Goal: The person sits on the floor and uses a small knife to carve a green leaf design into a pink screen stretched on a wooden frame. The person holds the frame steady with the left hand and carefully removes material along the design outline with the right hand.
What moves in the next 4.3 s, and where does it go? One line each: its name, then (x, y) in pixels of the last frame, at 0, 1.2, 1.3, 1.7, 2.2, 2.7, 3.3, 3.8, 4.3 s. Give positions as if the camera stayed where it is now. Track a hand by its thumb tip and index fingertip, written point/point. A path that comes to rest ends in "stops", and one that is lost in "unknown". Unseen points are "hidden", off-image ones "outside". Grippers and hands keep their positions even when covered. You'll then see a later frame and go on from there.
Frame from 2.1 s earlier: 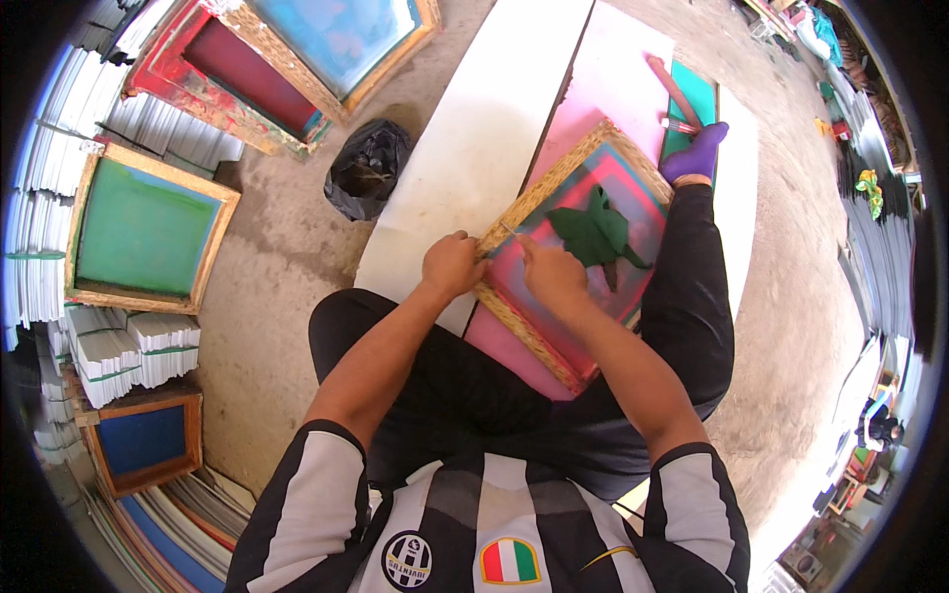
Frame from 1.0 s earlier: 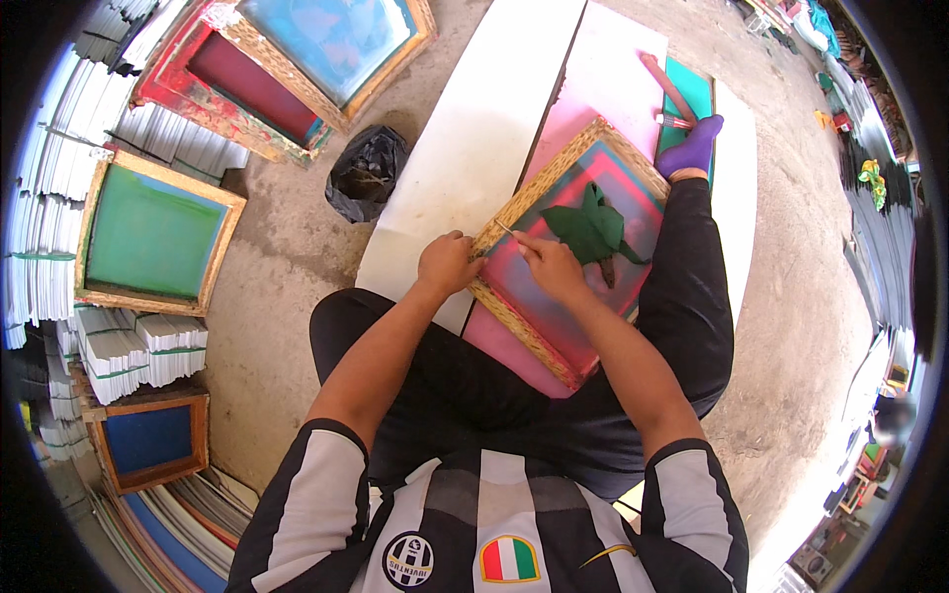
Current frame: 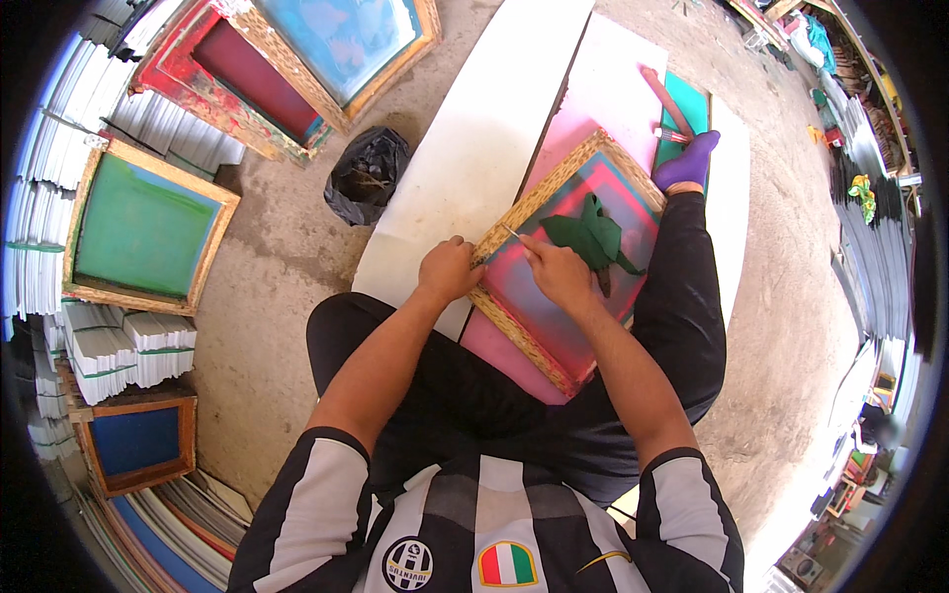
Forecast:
right hand: (528, 253)/(524, 239) (526, 251)/(520, 239) (527, 256)/(523, 242) (527, 261)/(523, 244) (520, 266)/(518, 251) (520, 260)/(516, 243) (523, 251)/(521, 236) (522, 269)/(518, 254) (516, 269)/(515, 254)

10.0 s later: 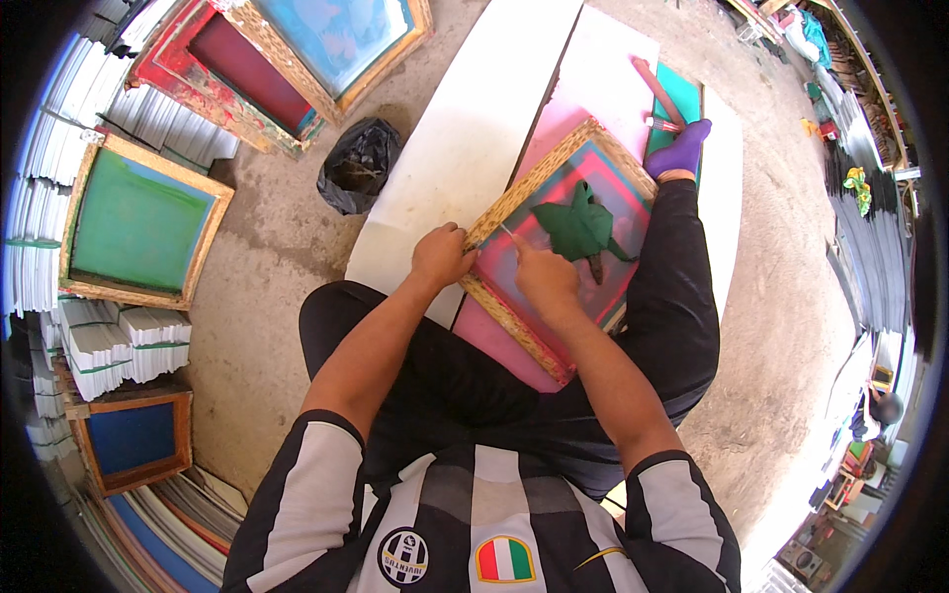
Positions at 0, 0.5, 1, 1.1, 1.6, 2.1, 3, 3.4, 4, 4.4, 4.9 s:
right hand: (518, 255)/(517, 242) (520, 250)/(514, 238) (524, 247)/(520, 232) (526, 248)/(523, 234) (523, 236)/(519, 224) (520, 240)/(516, 227) (521, 235)/(514, 220) (520, 235)/(514, 220) (521, 234)/(517, 214) (517, 231)/(514, 216) (523, 245)/(518, 230)

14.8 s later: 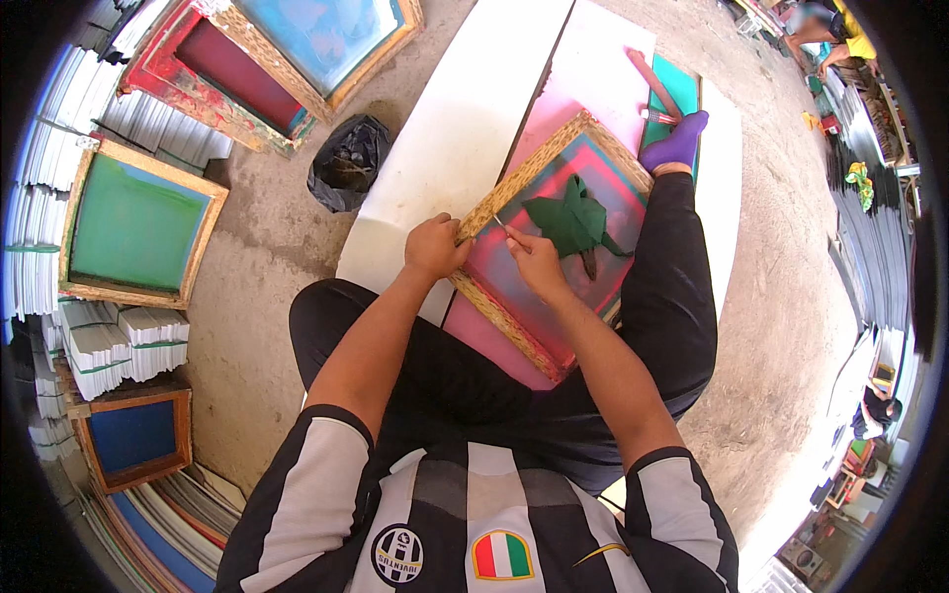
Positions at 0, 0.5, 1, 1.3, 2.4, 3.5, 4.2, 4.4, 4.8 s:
left hand: (470, 243)/(453, 239) (469, 242)/(450, 240) (470, 244)/(454, 235) (468, 245)/(453, 237) (468, 244)/(451, 239) (463, 256)/(452, 245) (471, 230)/(461, 211) (470, 231)/(464, 217) (469, 236)/(458, 228)

